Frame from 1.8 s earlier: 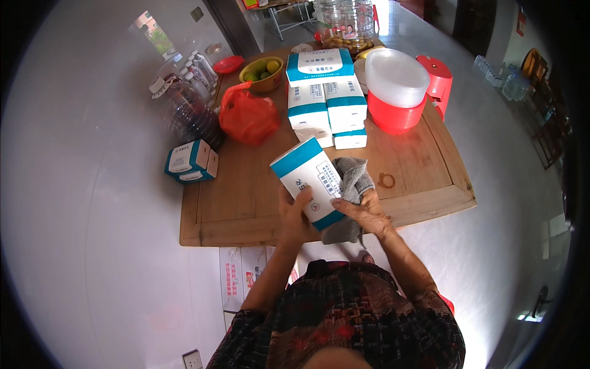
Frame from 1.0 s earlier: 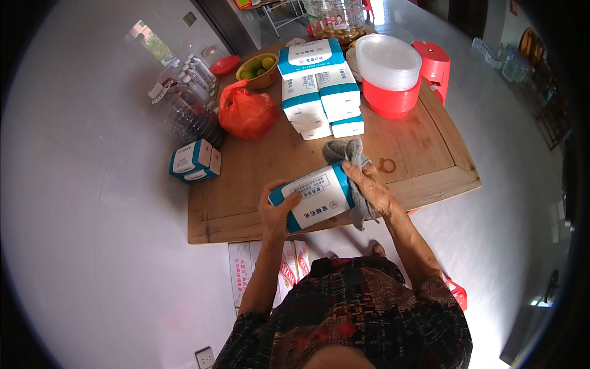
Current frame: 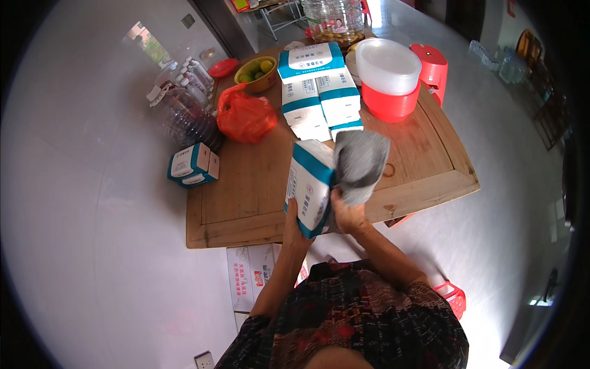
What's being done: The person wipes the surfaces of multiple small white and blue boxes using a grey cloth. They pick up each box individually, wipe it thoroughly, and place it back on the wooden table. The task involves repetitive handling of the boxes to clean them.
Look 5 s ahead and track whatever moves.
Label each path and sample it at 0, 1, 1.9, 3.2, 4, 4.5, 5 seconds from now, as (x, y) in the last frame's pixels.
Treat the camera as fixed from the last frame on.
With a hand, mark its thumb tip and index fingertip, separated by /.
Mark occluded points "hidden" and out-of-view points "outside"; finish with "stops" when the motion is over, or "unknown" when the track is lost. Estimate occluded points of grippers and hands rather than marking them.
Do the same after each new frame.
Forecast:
grey cloth: (359, 164) (340, 152) (330, 185) (331, 186) (331, 180) (341, 178) (440, 147)
white and blue box: (310, 187) (306, 168) (182, 163) (179, 159) (178, 152) stops
white and blue box: (311, 60) (311, 60) (311, 60) (311, 60) (311, 62) (294, 115) (404, 176)
left hand: (286, 197)/(307, 186) (293, 187)/(308, 176) (193, 165)/(200, 170) (195, 153)/(181, 150) (301, 89)/(287, 53) (290, 154)/(263, 111) (391, 199)/(387, 161)
right hand: (325, 195)/(328, 175) (326, 176)/(325, 170) (327, 199)/(329, 190) (327, 204)/(327, 190) (325, 200)/(324, 182) (343, 186)/(347, 171) (431, 168)/(436, 160)

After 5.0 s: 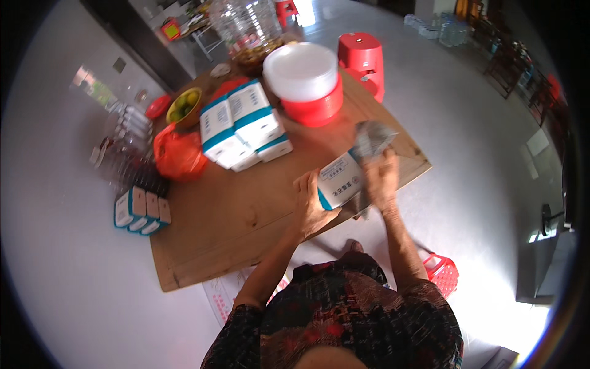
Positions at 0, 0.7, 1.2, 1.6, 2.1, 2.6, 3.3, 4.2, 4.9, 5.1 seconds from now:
grey cloth: (372, 140) (364, 181) (368, 167) (360, 190) (371, 168) (358, 171) (357, 174) (336, 175) (323, 135) (329, 121)
white and blue box: (340, 180) (351, 161) (333, 180) (347, 165) (336, 174) (345, 156) (344, 158) (344, 155) (323, 170) (323, 163)
left hand: (334, 205)/(318, 171) (347, 205)/(299, 170) (346, 203)/(298, 169) (344, 197)/(297, 170) (349, 200)/(301, 167) (343, 196)/(291, 171) (340, 197)/(308, 169) (341, 192)/(320, 170) (321, 172)/(312, 174) (321, 169)/(311, 175)
right hand: (366, 165)/(372, 154) (327, 190)/(317, 177) (328, 158)/(331, 150) (324, 203)/(320, 185) (341, 147)/(342, 134) (320, 189)/(316, 177) (321, 192)/(317, 178) (332, 189)/(327, 171) (333, 152)/(331, 133) (334, 139)/(335, 120)

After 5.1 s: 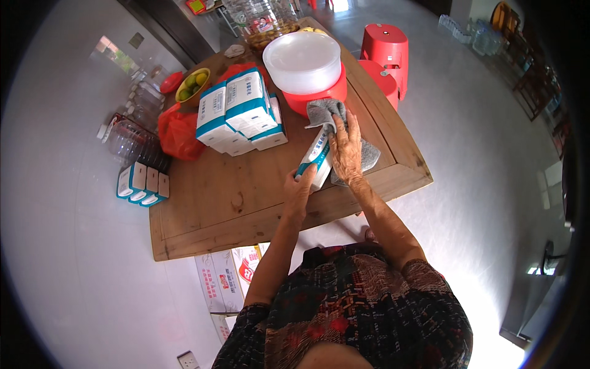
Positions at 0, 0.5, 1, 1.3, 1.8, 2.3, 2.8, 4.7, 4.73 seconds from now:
grey cloth: (328, 116) (309, 143) (328, 152) (303, 136) (303, 163) (328, 135) (315, 151) (323, 165) (322, 165)
white and blue box: (316, 160) (314, 161) (307, 153) (312, 181) (299, 174) (321, 187) (311, 180) (291, 176) (289, 178)
left hand: (313, 166)/(306, 169) (305, 166)/(305, 164) (305, 166)/(316, 164) (301, 185)/(314, 181) (288, 183)/(310, 172) (315, 209)/(323, 183) (329, 195)/(308, 170) (293, 184)/(285, 171) (290, 185)/(284, 171)
right hand: (332, 136)/(335, 116) (320, 160)/(319, 141) (321, 177)/(323, 155) (312, 160)/(313, 135) (315, 188)/(310, 167) (337, 160)/(334, 143) (330, 171)/(323, 154) (326, 173)/(325, 167) (324, 177)/(323, 169)

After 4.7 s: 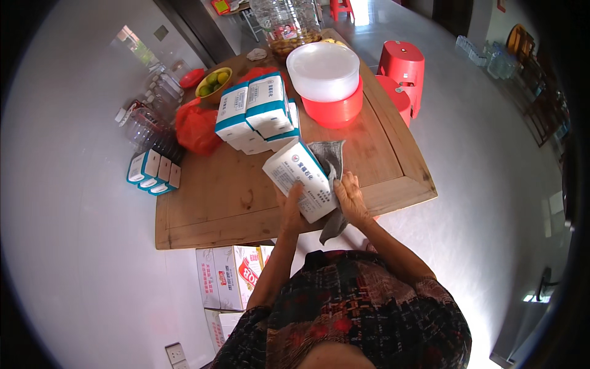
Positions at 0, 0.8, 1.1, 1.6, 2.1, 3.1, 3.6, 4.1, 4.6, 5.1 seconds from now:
grey cloth: (333, 171) (328, 173) (302, 188) (314, 153) (331, 140) (316, 164) (308, 181) (327, 154) (327, 129) (339, 218)
white and blue box: (300, 180) (286, 182) (272, 173) (292, 185) (327, 195) (321, 218) (277, 183) (312, 191) (332, 178) (326, 178)
left hand: (300, 186)/(296, 173) (264, 183)/(284, 166) (258, 185)/(280, 169) (271, 187)/(297, 169) (301, 193)/(310, 181) (323, 241)/(323, 199) (288, 197)/(291, 178) (309, 206)/(306, 177) (317, 179)/(321, 164) (303, 192)/(322, 174)
right hand: (334, 182)/(333, 175) (320, 184)/(314, 170) (298, 219)/(296, 194) (322, 184)/(311, 165) (337, 153)/(327, 155) (330, 159)/(322, 165) (314, 211)/(312, 191) (326, 159)/(321, 154) (341, 151)/(335, 137) (364, 218)/(350, 217)

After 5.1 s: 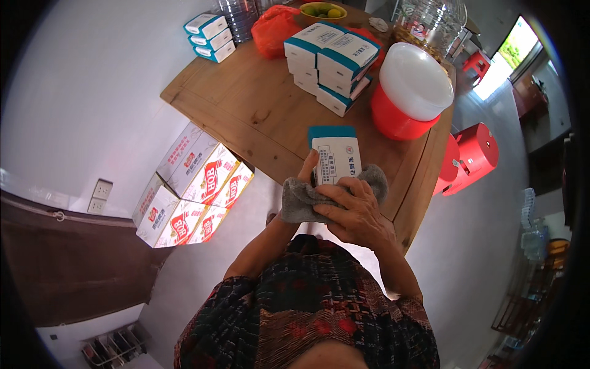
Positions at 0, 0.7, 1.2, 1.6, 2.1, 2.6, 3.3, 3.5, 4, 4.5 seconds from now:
grey cloth: (313, 198) (341, 144) (292, 116) (291, 120) (294, 126) (284, 123) (280, 116) (280, 116) (280, 116) (289, 143)
white and blue box: (336, 159) (301, 139) (238, 89) (201, 75) (203, 71) (197, 62) stops
white and blue box: (312, 42) (312, 42) (312, 42) (312, 42) (312, 42) (312, 42) (319, 42) (315, 39) (235, 53) (258, 115)
left hand: (306, 150)/(336, 153) (285, 132)/(301, 125) (219, 85)/(229, 84) (190, 69)/(186, 81) (188, 69)/(189, 77) (235, 51)/(229, 46) (317, 46)/(312, 46) (318, 47)/(308, 47) (221, 58)/(228, 60) (247, 113)/(259, 118)
right hand: (331, 218)/(321, 206) (331, 154)/(332, 145) (286, 122)/(288, 121) (281, 125)/(288, 124) (283, 131)/(289, 127) (275, 128)/(284, 122) (209, 97)/(159, 75) (232, 165)/(182, 113) (288, 142)/(292, 114) (300, 164)/(303, 149)

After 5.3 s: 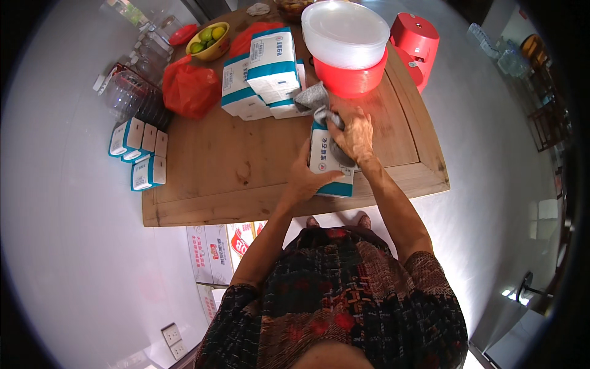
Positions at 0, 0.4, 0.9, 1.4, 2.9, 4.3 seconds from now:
grey cloth: (323, 111) (306, 147) (352, 124) (346, 125) (342, 164) (391, 132)
white and blue box: (330, 161) (340, 169) (337, 165) (334, 149) (367, 141) (371, 145)
left hand: (339, 172)/(323, 139) (336, 188)/(328, 154) (336, 184)/(325, 144) (322, 143)/(336, 141) (326, 117)/(358, 139) (353, 138)/(375, 144)
right hand: (331, 129)/(333, 116) (322, 157)/(321, 146) (362, 124)/(362, 126) (352, 161)/(349, 139) (357, 186)/(348, 178) (405, 158)/(405, 138)

